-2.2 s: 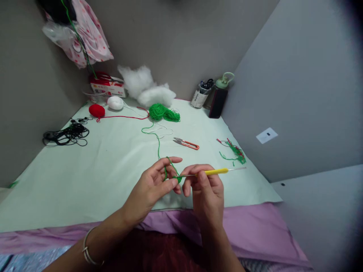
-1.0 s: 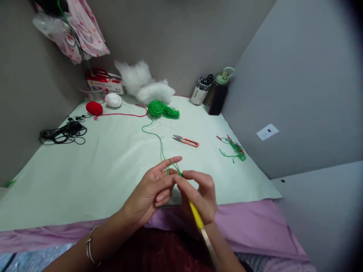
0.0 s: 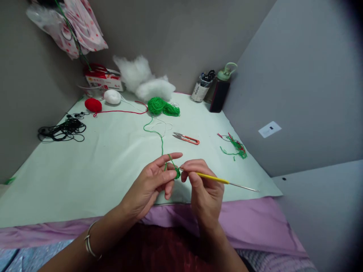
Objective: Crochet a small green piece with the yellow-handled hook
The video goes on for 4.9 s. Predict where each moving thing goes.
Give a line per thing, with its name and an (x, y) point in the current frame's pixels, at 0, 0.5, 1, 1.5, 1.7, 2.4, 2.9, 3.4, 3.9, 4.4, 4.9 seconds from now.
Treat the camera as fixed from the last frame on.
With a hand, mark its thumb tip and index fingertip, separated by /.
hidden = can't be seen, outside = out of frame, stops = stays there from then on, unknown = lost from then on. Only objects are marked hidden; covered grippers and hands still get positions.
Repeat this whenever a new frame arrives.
yellow-handled crochet hook: (213, 178) (206, 170) (216, 167) (203, 201) (217, 173) (215, 175) (220, 185) (218, 176) (221, 181) (214, 166) (220, 179)
small green crochet piece: (177, 174) (177, 176) (177, 173) (179, 176) (177, 172) (180, 172) (175, 172) (173, 168) (173, 166) (177, 172) (174, 171)
right hand: (188, 170)/(181, 169) (192, 166)/(185, 168) (202, 164)/(191, 168) (184, 178)/(178, 172) (199, 168)/(190, 168) (193, 168)/(187, 167) (195, 176)/(186, 173) (196, 171)/(188, 171) (193, 172)/(187, 168) (200, 164)/(191, 167) (198, 173)/(189, 172)

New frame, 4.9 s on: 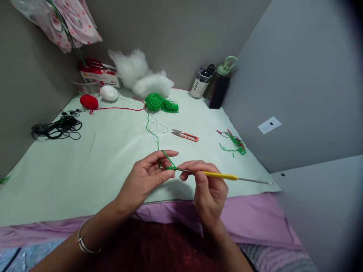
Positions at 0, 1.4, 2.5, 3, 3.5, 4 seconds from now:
yellow-handled crochet hook: (219, 175) (219, 175) (184, 204) (215, 169) (214, 172) (207, 162)
left hand: (178, 171)/(177, 154) (176, 169)/(176, 153) (176, 163)/(173, 146) (176, 164)/(177, 150) (172, 162)/(177, 153) (177, 172)/(178, 155)
right hand: (197, 170)/(187, 168) (199, 170)/(190, 171) (173, 178)/(167, 168) (196, 166)/(186, 167) (189, 167)/(181, 164) (195, 161)/(185, 165)

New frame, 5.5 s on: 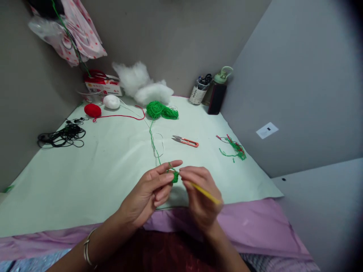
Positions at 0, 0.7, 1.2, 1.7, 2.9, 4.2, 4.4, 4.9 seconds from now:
yellow-handled crochet hook: (205, 193) (211, 169) (195, 212) (196, 201) (221, 174) (221, 185) (212, 182) (212, 177)
right hand: (186, 179)/(180, 174) (199, 167)/(189, 172) (183, 187)/(174, 179) (179, 182)/(173, 174) (201, 168)/(196, 167) (195, 175)/(190, 173) (187, 177)/(184, 174) (187, 171)/(183, 170)

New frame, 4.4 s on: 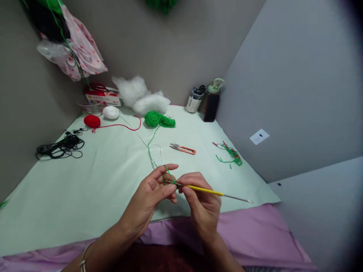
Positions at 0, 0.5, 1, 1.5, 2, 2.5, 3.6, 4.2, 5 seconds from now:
yellow-handled crochet hook: (206, 190) (206, 186) (205, 179) (188, 226) (202, 189) (209, 183) (202, 181) (203, 217) (205, 200)
small green crochet piece: (175, 185) (172, 185) (167, 185) (169, 185) (171, 188) (166, 184) (173, 189) (169, 187) (170, 185)
left hand: (180, 182)/(179, 167) (174, 183)/(175, 171) (173, 186)/(173, 170) (174, 184)/(170, 165) (173, 184)/(176, 170) (171, 181)/(174, 170) (173, 186)/(178, 174) (175, 191)/(173, 169) (171, 179)/(175, 171)
right hand: (183, 186)/(180, 183) (184, 180)/(179, 179) (187, 178)/(180, 181) (175, 198)/(164, 193) (182, 183)/(175, 184) (186, 181)/(180, 182) (189, 179)/(182, 182) (180, 196)/(169, 193) (182, 188)/(175, 183)

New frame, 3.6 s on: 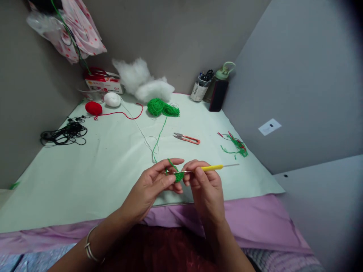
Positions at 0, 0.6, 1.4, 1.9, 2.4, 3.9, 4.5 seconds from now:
yellow-handled crochet hook: (209, 168) (210, 203) (212, 187) (211, 172) (210, 171) (216, 178) (215, 176)
left hand: (178, 174)/(184, 162) (180, 178)/(178, 157) (177, 166)/(180, 159) (178, 171)/(181, 156) (182, 175)/(182, 160) (179, 175)/(181, 158) (180, 173)/(182, 162)
right hand: (195, 167)/(188, 170) (185, 183)/(174, 179) (187, 175)/(181, 170) (194, 168)/(186, 170) (193, 167)/(186, 170) (196, 172)/(187, 174) (195, 170)/(188, 172)

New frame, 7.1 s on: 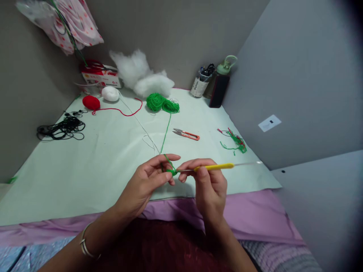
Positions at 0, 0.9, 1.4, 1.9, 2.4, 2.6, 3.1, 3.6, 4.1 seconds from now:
yellow-handled crochet hook: (217, 167) (222, 172) (213, 174) (218, 168) (213, 162) (207, 159) (210, 162) (208, 161) (212, 170)
small green crochet piece: (172, 172) (174, 171) (177, 171) (176, 168) (174, 171) (174, 171) (178, 170) (175, 170) (180, 174)
left hand: (176, 171)/(179, 158) (179, 170)/(179, 155) (181, 168)/(181, 156) (179, 163)/(182, 154) (179, 167)/(183, 154) (178, 168)/(182, 156) (180, 168)/(182, 158) (178, 167)/(182, 153) (184, 176)/(186, 159)
right hand: (198, 167)/(186, 168) (199, 168)/(191, 169) (189, 168)/(182, 167) (198, 164)/(190, 164) (199, 160)/(192, 163) (198, 158)/(191, 162) (197, 159)/(189, 162) (197, 159)/(188, 162) (192, 165)/(186, 166)

